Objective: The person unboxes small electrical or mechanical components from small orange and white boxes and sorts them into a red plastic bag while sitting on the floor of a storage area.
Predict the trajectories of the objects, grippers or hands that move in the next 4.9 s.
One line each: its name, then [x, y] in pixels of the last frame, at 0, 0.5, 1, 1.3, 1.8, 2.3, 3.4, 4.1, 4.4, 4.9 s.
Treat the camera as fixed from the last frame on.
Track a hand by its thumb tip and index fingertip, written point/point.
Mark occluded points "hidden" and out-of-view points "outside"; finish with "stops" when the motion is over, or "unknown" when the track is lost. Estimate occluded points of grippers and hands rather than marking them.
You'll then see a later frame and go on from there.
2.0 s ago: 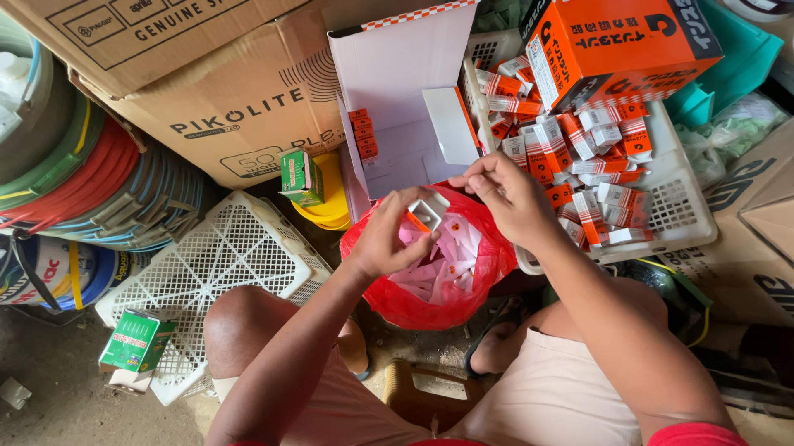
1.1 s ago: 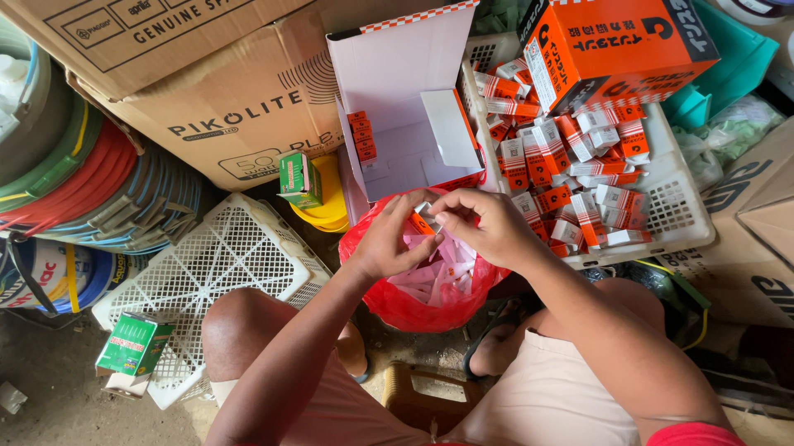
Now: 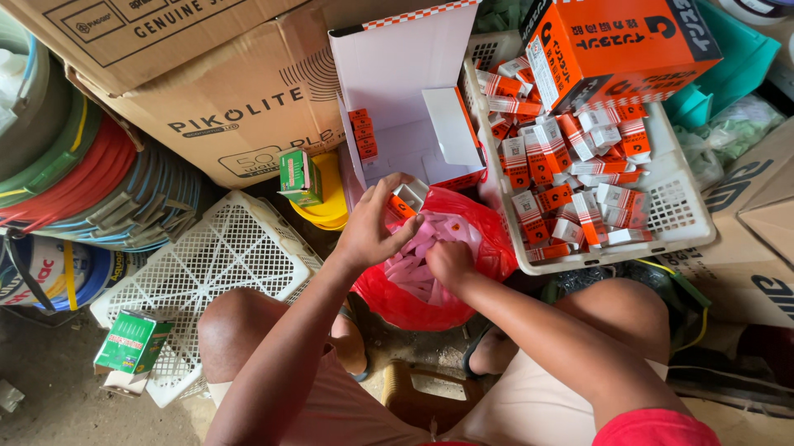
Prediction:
small orange and white box: [407, 198] [405, 200] [405, 201] [407, 201] [402, 217] [411, 220] [420, 202] stops
left hand: [420, 218]/[410, 174] [418, 219]/[408, 176] [418, 220]/[408, 176] [420, 220]/[409, 176] [418, 238]/[403, 195] [426, 239]/[412, 200] [404, 220]/[407, 188] [429, 214]/[430, 190] [433, 216]/[417, 186] [437, 216]/[431, 189]
right hand: [437, 255]/[440, 263] [439, 255]/[439, 260] [441, 253]/[443, 254] [439, 252]/[441, 257] [436, 227]/[432, 230] [436, 225]/[434, 217] [438, 224]/[437, 172] [441, 206]/[438, 187] [443, 206]/[435, 192] [438, 204]/[432, 191]

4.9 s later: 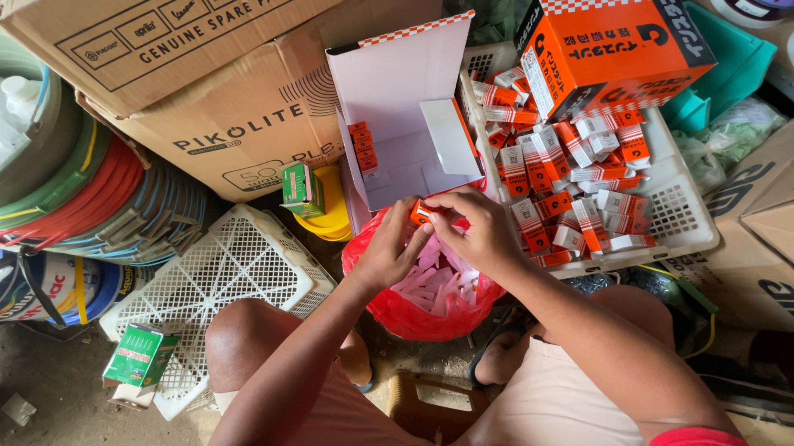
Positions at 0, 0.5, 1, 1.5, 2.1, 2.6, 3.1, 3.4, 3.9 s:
small orange and white box: [423, 213] [418, 216] [422, 218] [417, 206] [382, 176] [373, 172] stops
left hand: [435, 226]/[428, 199] [422, 223]/[426, 209] [408, 209]/[425, 202] [400, 203]/[406, 189] [367, 179]/[354, 171] [348, 173]/[335, 167] [359, 179]/[347, 171] [374, 190]/[362, 175] [390, 200]/[383, 186]
right hand: [435, 213]/[429, 202] [428, 222]/[418, 206] [424, 224]/[417, 202] [424, 219]/[421, 198] [387, 175]/[384, 168] [371, 174]/[377, 165] [398, 159]/[392, 147] [473, 191]/[468, 187] [525, 220]/[533, 208]

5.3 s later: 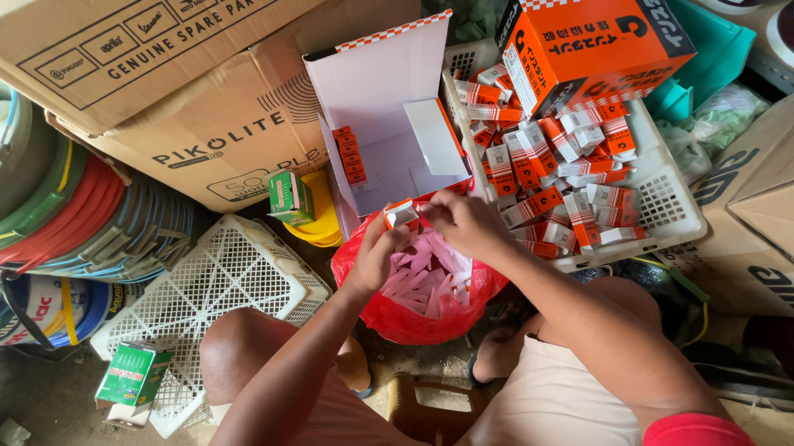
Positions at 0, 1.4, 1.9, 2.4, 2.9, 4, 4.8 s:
small orange and white box: [402, 216] [418, 216] [384, 205] [382, 205] [372, 205] [406, 225] [381, 216]
left hand: [407, 226]/[417, 221] [402, 216]/[413, 198] [364, 199]/[379, 183] [363, 197]/[376, 183] [350, 196]/[366, 182] [399, 214]/[416, 212] [364, 201]/[381, 197]
right hand: [427, 214]/[430, 218] [427, 225]/[423, 200] [420, 272]/[420, 266] [400, 274]/[410, 274] [423, 261]/[416, 250] [420, 223]/[416, 197] [413, 267]/[413, 266]

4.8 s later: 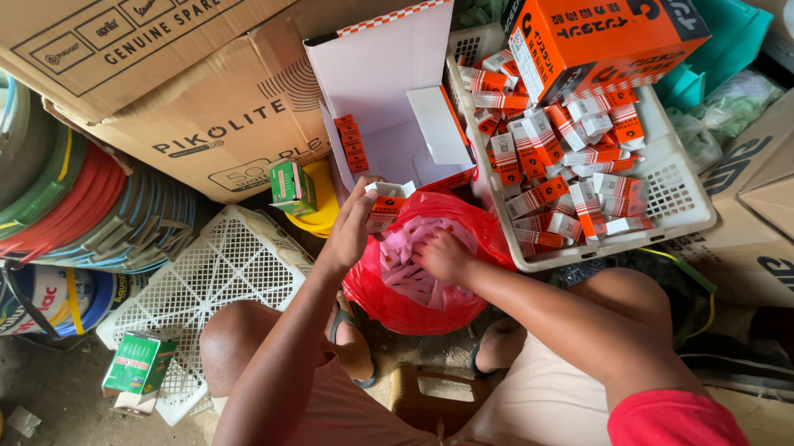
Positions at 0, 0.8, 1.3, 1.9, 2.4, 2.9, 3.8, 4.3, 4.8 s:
small orange and white box: [387, 204] [390, 204] [387, 205] [391, 206] [416, 224] [391, 205] stops
left hand: [368, 190]/[386, 187] [373, 196]/[390, 192] [373, 191]/[390, 189] [376, 198]/[395, 193] [405, 224]/[422, 208] [379, 201]/[397, 193] stops
right hand: [417, 257]/[418, 257] [420, 265]/[426, 266] [425, 253]/[429, 262] [430, 237]/[430, 231] [435, 207]/[431, 199] [441, 195]/[435, 192] [429, 245]/[427, 255] [431, 255]/[438, 265] [412, 274]/[417, 273]

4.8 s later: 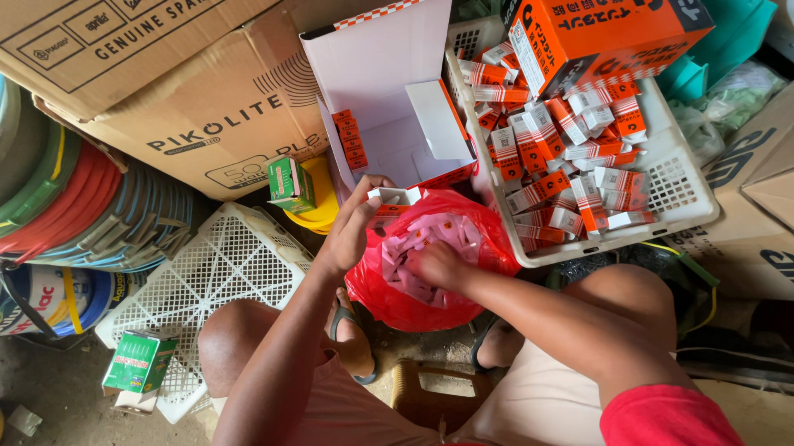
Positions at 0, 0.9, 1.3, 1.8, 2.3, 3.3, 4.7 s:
small orange and white box: [392, 203] [405, 214] [416, 218] [402, 207] [406, 207] [411, 219] [417, 208]
left hand: [379, 198]/[396, 191] [394, 213]/[414, 195] [405, 216]/[425, 203] [373, 197]/[411, 184] [402, 207]/[422, 194] [402, 203]/[415, 194] [420, 217]/[409, 188]
right hand: [412, 269]/[417, 269] [433, 195]/[427, 188] [430, 201]/[412, 194] [434, 196]/[419, 184] [423, 206]/[416, 198] [432, 192]/[414, 184] [432, 192]/[421, 183]

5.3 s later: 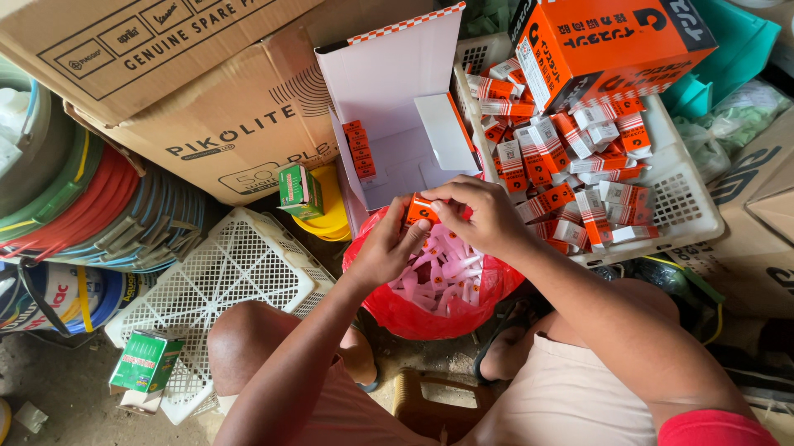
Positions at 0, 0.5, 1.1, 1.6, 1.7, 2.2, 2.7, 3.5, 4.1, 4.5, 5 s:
small orange and white box: [423, 211] [415, 226] [408, 208] [394, 173] [386, 176] [373, 179] stops
small orange and white box: hidden hidden hidden hidden hidden hidden hidden [531, 243] [533, 160] [437, 205] [419, 206]
left hand: [426, 224]/[427, 209] [412, 218]/[431, 210] [406, 210]/[408, 190] [355, 176]/[355, 171] [351, 172]/[351, 167] [343, 171]/[341, 164] [348, 175]/[344, 170] [376, 195]/[377, 187] [399, 213]/[395, 196] [450, 247]/[436, 204] [390, 204]/[419, 210]
right hand: [434, 200]/[424, 193] [431, 211]/[420, 205] [415, 220]/[413, 193] [399, 178]/[398, 164] [392, 181]/[389, 170] [374, 184]/[376, 170] [403, 173]/[394, 148] [537, 244]/[540, 237] [529, 162]/[561, 117] [441, 202]/[458, 153] [434, 206]/[441, 184]

